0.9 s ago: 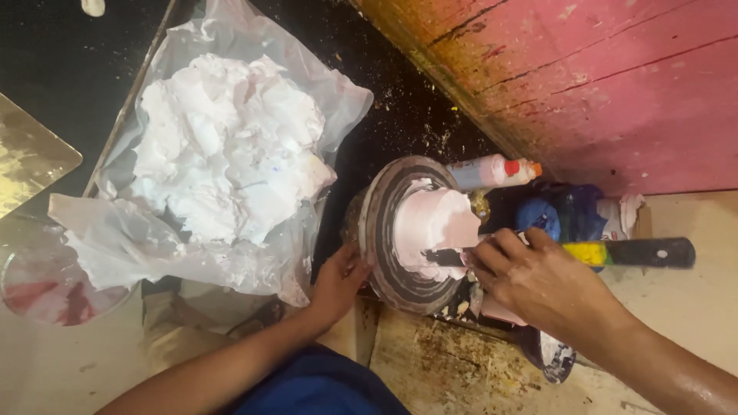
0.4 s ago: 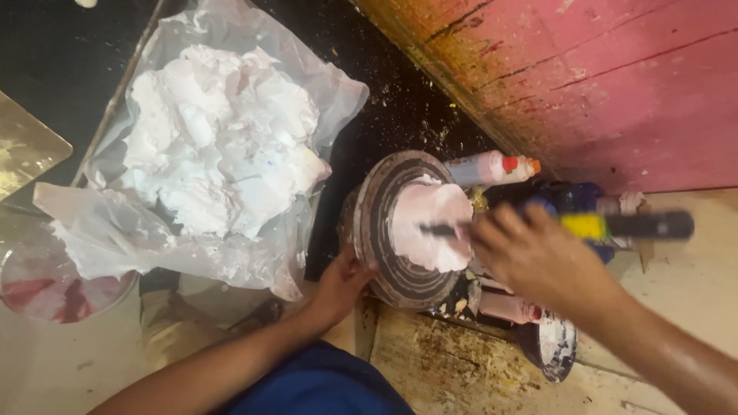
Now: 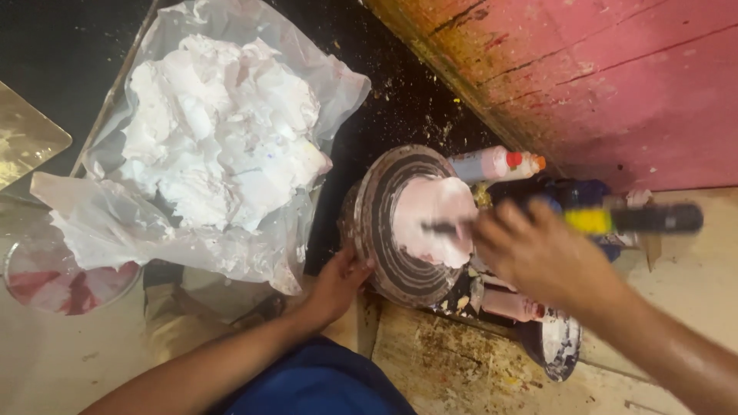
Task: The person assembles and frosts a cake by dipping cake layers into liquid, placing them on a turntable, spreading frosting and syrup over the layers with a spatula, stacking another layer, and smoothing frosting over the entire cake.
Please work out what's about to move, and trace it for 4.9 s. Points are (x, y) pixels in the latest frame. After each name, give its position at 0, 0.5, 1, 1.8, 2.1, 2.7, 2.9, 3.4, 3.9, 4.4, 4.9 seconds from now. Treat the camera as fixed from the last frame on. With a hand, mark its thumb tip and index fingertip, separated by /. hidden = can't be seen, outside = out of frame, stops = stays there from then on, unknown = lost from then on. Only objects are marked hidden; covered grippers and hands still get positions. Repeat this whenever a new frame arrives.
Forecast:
spatula with black and yellow handle: (563, 221) (565, 202) (576, 178) (313, 259) (325, 249) (372, 260) (484, 270) (578, 210) (567, 241) (565, 236) (566, 227)
round metal cake turntable: (409, 226) (410, 231) (416, 235) (423, 208) (423, 208) (423, 208) (423, 219) (420, 229) (412, 232) stops
pale pink frosted cake: (434, 220) (437, 226) (438, 228) (445, 202) (445, 202) (445, 202) (444, 213) (441, 223) stops
left hand: (369, 261)/(366, 250) (378, 268)/(378, 250) (371, 269)/(370, 263) (57, 220)/(93, 199) (105, 209)/(129, 195) (232, 258)/(242, 256) (358, 285)/(348, 267) (371, 258)/(379, 259) (381, 269)/(381, 270) (374, 260)/(374, 259) (374, 266)/(374, 259)
right hand: (510, 239)/(461, 220) (504, 224)/(477, 203) (527, 193)/(493, 171) (292, 233)/(279, 192) (320, 236)/(290, 202) (382, 268)/(370, 237) (485, 287)/(479, 263) (511, 246)/(485, 223) (520, 252)/(472, 232) (507, 259)/(477, 240) (508, 246)/(472, 224)

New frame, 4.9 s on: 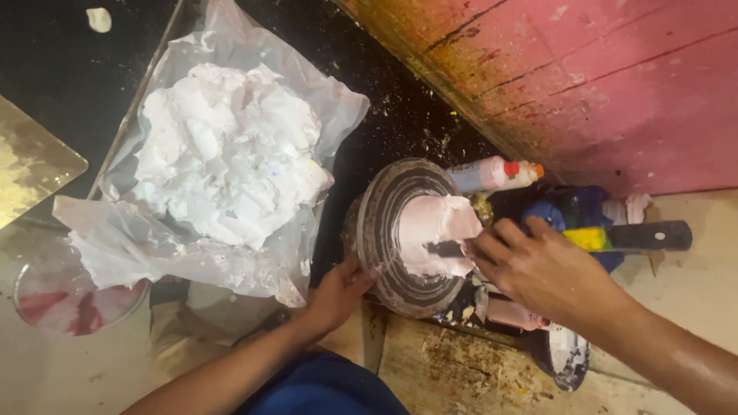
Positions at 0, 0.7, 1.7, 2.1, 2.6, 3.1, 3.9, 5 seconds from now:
spatula with black and yellow handle: (560, 241) (565, 240) (570, 233) (556, 217) (556, 232) (554, 253) (474, 334) (484, 313)
round metal cake turntable: (413, 237) (414, 242) (413, 239) (410, 235) (409, 236) (412, 241) (459, 266) (469, 263)
pale pink frosted cake: (438, 235) (441, 246) (440, 243) (433, 238) (432, 238) (434, 233) (480, 261) (488, 252)
left hand: (371, 275)/(372, 268) (371, 278)/(368, 268) (367, 270)/(370, 255) (365, 279)/(367, 266) (352, 258)/(353, 245) (340, 242)/(340, 232) (337, 253)/(337, 259) (341, 267)/(332, 279)
right hand: (504, 258)/(469, 235) (517, 266)/(474, 245) (501, 241)/(475, 224) (498, 242)/(475, 219) (493, 254)/(467, 232) (491, 285)/(469, 256) (474, 341)/(473, 325) (462, 299)/(464, 273)

